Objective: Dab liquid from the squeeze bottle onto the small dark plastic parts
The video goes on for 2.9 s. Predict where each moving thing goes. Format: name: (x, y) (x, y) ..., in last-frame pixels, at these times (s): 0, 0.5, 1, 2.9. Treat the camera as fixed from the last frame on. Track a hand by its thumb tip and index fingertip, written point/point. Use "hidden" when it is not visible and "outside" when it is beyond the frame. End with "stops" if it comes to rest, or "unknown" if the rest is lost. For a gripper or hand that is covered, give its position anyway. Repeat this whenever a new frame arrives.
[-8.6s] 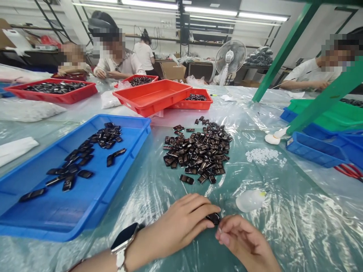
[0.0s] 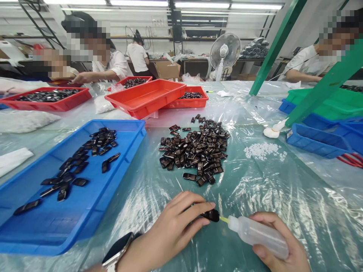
translucent squeeze bottle with yellow nozzle: hidden (272, 206) (257, 188) (257, 188)
small dark plastic part: (211, 215) (188, 184) (189, 188) hidden
left hand: (207, 220)/(218, 207) (189, 187)/(196, 180) (193, 193)/(197, 184) (184, 180)/(181, 166)

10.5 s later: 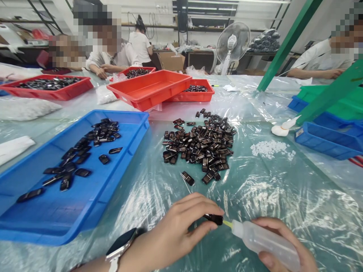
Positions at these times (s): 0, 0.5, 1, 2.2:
translucent squeeze bottle with yellow nozzle: hidden hidden (287, 214) (263, 183)
small dark plastic part: (214, 219) (214, 218) (196, 187) (206, 205)
left hand: (218, 228)/(229, 216) (217, 226)/(228, 215) (197, 189)/(208, 183) (211, 211)/(217, 202)

